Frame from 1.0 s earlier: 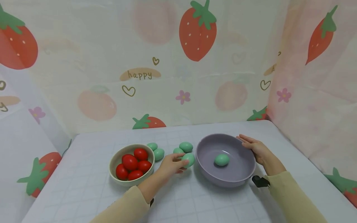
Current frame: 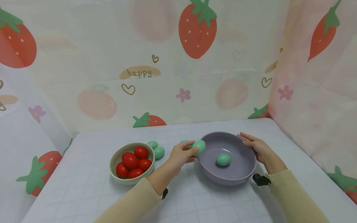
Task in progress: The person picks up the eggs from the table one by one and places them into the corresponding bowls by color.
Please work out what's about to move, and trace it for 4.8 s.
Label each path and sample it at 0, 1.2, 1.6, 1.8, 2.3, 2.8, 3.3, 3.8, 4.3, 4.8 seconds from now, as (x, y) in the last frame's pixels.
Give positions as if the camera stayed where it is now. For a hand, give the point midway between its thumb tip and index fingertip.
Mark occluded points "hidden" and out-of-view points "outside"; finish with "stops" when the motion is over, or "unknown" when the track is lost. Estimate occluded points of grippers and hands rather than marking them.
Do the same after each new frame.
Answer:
green egg: (199, 147) (216, 143) (216, 148) (215, 151) (216, 151) (217, 152) stops
left hand: (194, 142) (210, 139) (210, 143) (211, 145) (212, 147) (210, 147) (211, 147) (210, 141) (196, 140) (177, 144)

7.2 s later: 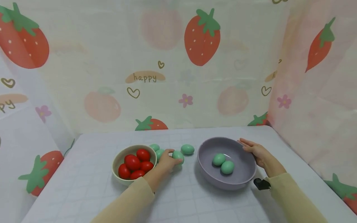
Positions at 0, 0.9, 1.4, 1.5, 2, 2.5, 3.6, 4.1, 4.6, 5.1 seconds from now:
green egg: (178, 157) (191, 151) (199, 151) (202, 150) (214, 147) (214, 152) (220, 160) (219, 161) stops
left hand: (176, 152) (188, 148) (197, 146) (199, 145) (209, 144) (210, 147) (215, 156) (213, 153) (211, 146) (192, 140)

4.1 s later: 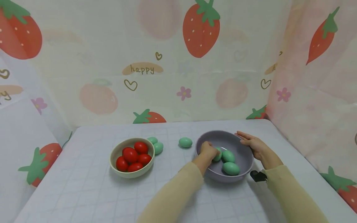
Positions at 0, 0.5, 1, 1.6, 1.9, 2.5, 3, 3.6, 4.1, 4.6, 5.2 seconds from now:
green egg: (185, 142) (185, 142) (185, 142) (185, 142) (185, 142) (186, 143) (186, 143) (187, 144) (189, 141) (194, 141) (206, 146)
left hand: (211, 147) (209, 140) (190, 134) (179, 136) (178, 137) (182, 137) (183, 138) (184, 140) (186, 136) (191, 137) (202, 142)

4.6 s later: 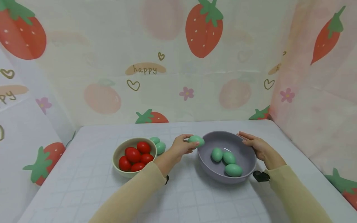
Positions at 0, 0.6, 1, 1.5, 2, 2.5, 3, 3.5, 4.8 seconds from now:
green egg: (196, 141) (209, 146) (219, 154) (224, 158) (225, 160) (224, 163) (223, 162) stops
left hand: (193, 137) (205, 143) (215, 150) (219, 155) (221, 156) (219, 159) (218, 158) (210, 144) (162, 145)

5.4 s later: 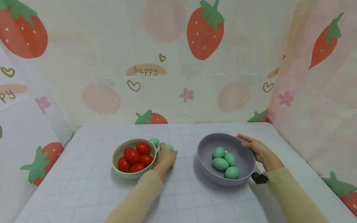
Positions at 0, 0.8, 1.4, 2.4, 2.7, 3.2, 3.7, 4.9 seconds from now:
green egg: (168, 149) (169, 149) (171, 149) (179, 148) (187, 148) (196, 146) (206, 149) (223, 163)
left hand: (168, 145) (170, 145) (171, 146) (180, 144) (187, 145) (194, 142) (203, 146) (217, 161)

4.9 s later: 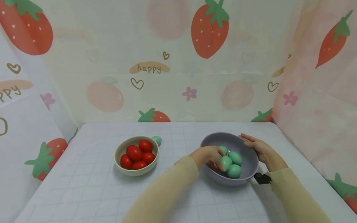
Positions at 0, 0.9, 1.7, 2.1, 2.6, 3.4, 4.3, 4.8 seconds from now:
green egg: (226, 163) (225, 167) (228, 172) stops
green egg: (156, 141) (156, 141) (156, 141) (156, 141) (156, 141) hidden (168, 141) (173, 141)
left hand: (220, 161) (218, 165) (215, 147) (192, 136) (165, 133) (160, 138) (167, 138) (172, 137)

